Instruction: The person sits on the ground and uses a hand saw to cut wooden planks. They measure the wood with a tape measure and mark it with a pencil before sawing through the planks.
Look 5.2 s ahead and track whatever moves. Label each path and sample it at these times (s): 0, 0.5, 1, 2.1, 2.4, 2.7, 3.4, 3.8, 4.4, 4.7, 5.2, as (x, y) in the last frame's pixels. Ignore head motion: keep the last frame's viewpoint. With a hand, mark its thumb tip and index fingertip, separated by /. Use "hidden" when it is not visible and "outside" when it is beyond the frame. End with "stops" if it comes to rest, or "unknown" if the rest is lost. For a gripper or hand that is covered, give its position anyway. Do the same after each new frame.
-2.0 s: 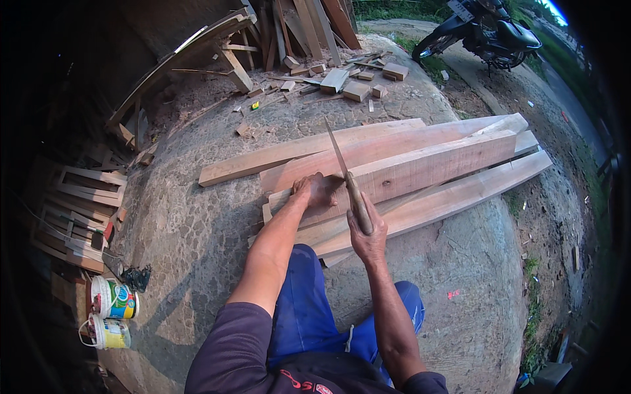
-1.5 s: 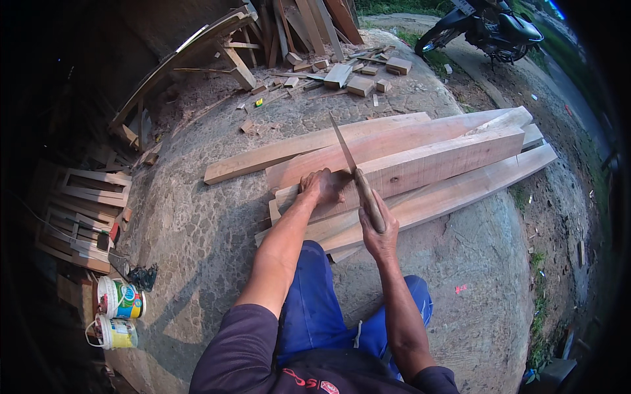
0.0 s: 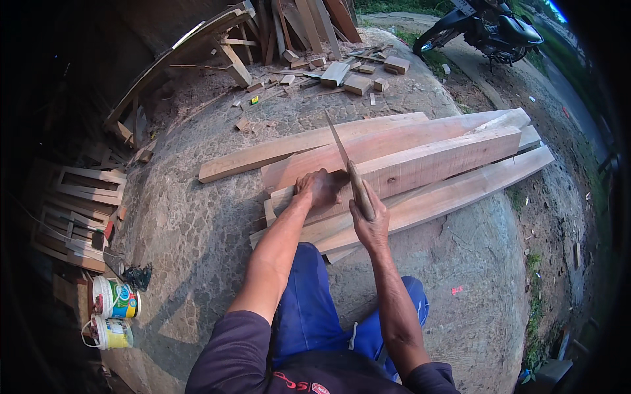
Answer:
hand saw with wooden handle: (351, 169) (352, 166) (352, 164) (357, 183) (369, 233) (368, 219) (371, 233) (377, 261) (369, 235) (365, 216) (363, 205)
right hand: (353, 211)/(364, 187) (355, 211)/(366, 189) (355, 206)/(366, 182) (360, 229)/(372, 205) (378, 295)/(392, 267) (375, 279)/(389, 253) (379, 292)/(393, 266) (383, 317)/(398, 290) (375, 297)/(390, 269) (373, 279)/(386, 253) (370, 262)/(382, 235)

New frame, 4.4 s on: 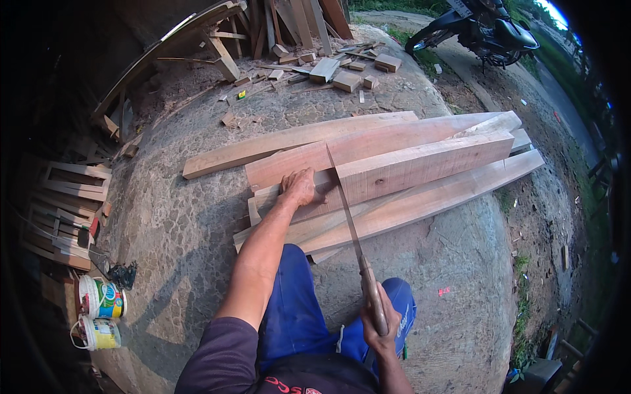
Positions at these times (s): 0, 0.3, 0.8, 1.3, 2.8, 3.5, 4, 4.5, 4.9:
hand saw with wooden handle: (356, 242) (352, 222) (350, 211) (348, 206) (343, 186) (361, 268) (362, 269) (364, 267) (348, 205)
right hand: (362, 305)/(377, 278) (360, 286)/(372, 260) (356, 269)/(369, 242) (354, 259)/(366, 233) (349, 237)/(360, 210) (368, 331)/(380, 308) (370, 335)/(382, 311) (372, 331)/(384, 306) (354, 262)/(367, 234)

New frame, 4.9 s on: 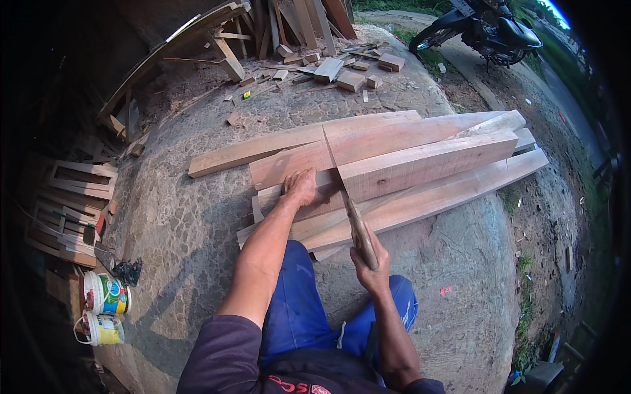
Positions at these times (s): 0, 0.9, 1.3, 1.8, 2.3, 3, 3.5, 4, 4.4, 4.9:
hand saw with wooden handle: (349, 202) (341, 179) (345, 194) (347, 200) (351, 214) (341, 185) (338, 178) (344, 187) (348, 201) (350, 213)
left hand: (324, 202)/(312, 176) (321, 197)/(312, 173) (314, 193)/(312, 177) (318, 191)/(312, 175) (318, 194)/(310, 177) (320, 196)/(310, 175) (311, 190)/(309, 181) (326, 196)/(315, 181) (321, 194)/(312, 184) (319, 199)/(310, 184)
right hand: (354, 259)/(367, 231) (345, 219)/(354, 194) (350, 238)/(362, 211) (354, 249)/(365, 223) (360, 265)/(369, 239) (348, 231)/(357, 206) (346, 221)/(356, 197) (349, 227)/(358, 202) (353, 243)/(364, 219) (352, 255)/(365, 229)

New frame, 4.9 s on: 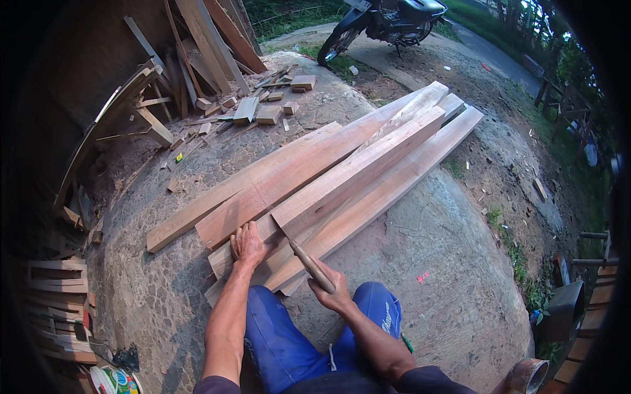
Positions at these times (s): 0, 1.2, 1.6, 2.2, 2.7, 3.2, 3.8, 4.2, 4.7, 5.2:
hand saw with wooden handle: (293, 244) (298, 202) (306, 215) (298, 205) (298, 206) (303, 213) (297, 208) (309, 221) (313, 228) (320, 239)
thick knotted wooden plank: (358, 169) (371, 163) (366, 164) (366, 165) (365, 164) (368, 163) (365, 163) stops
left hand: (266, 240)/(253, 228) (286, 219)/(271, 205) stops
right hand: (310, 282)/(313, 254) (311, 240)/(315, 216) (327, 264)/(330, 237) (312, 244)/(315, 220) (313, 246)/(317, 221) (318, 252)/(322, 226) (314, 250)/(318, 226) (330, 263)/(333, 238) (338, 273)/(341, 249) (344, 285)/(348, 259)

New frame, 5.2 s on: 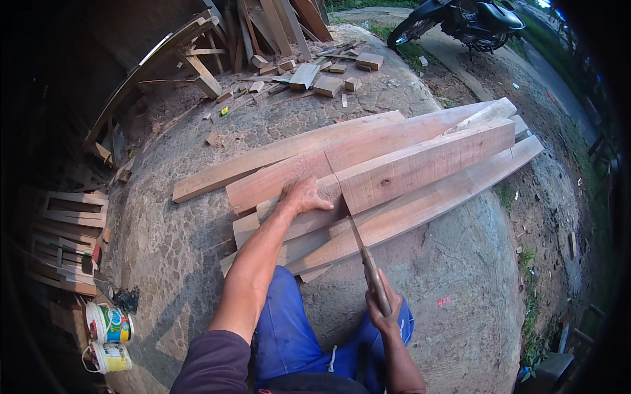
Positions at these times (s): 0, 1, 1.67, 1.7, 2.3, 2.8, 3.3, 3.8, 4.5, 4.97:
hand saw with wooden handle: (358, 237) (368, 277) (285, 269) (282, 271) (245, 270) (270, 303) (266, 303) (270, 305) (269, 309) (289, 328)
thick knotted wooden plank: (422, 163) (427, 178) (370, 193) (368, 191) (299, 177) (301, 178) stops
left hand: (327, 207)/(313, 183) (335, 222)/(321, 192) (269, 261)/(252, 244) (264, 264)/(247, 248) (231, 267)/(213, 261) (230, 270)/(213, 257) stops
right hand: (368, 292)/(381, 268) (373, 336)/(387, 314) (307, 310)/(309, 287) (302, 312)/(304, 289) (270, 305)/(268, 281) (300, 347)/(298, 321) (295, 343)/(290, 319) (301, 348)/(293, 322) (301, 350)/(292, 324) (327, 377)/(321, 354)

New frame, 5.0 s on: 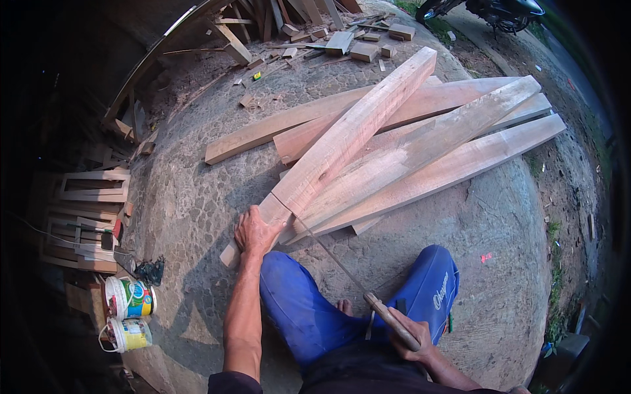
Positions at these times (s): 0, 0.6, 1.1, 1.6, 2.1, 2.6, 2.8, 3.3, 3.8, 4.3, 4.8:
hand saw with wooden handle: (350, 276) (338, 259) (347, 266) (358, 265) (390, 182) (428, 178) (443, 180) (507, 305) (499, 306) (542, 330) (569, 308)
short wooden offcut block: hidden hidden hidden (254, 236) (259, 255) (255, 295) (119, 206) hidden hidden hidden hidden
left hand: (280, 224)/(257, 211) (287, 227)/(263, 213) (287, 228)/(262, 214) (283, 230)/(258, 214) (263, 273)/(242, 253) (240, 280)/(240, 282) (122, 242)/(137, 246) (295, 231)/(279, 202) (419, 285)/(430, 274) (430, 335)/(442, 330) (435, 320)/(439, 317)
right hand: (389, 330)/(386, 302) (371, 303)/(365, 275) (378, 310)/(375, 284) (396, 311)/(395, 287) (432, 275)/(440, 246) (443, 251)/(465, 227) (453, 256)/(479, 233) (487, 322)/(493, 308) (451, 325)/(457, 318) (498, 351)/(505, 340) (506, 338)/(515, 325)

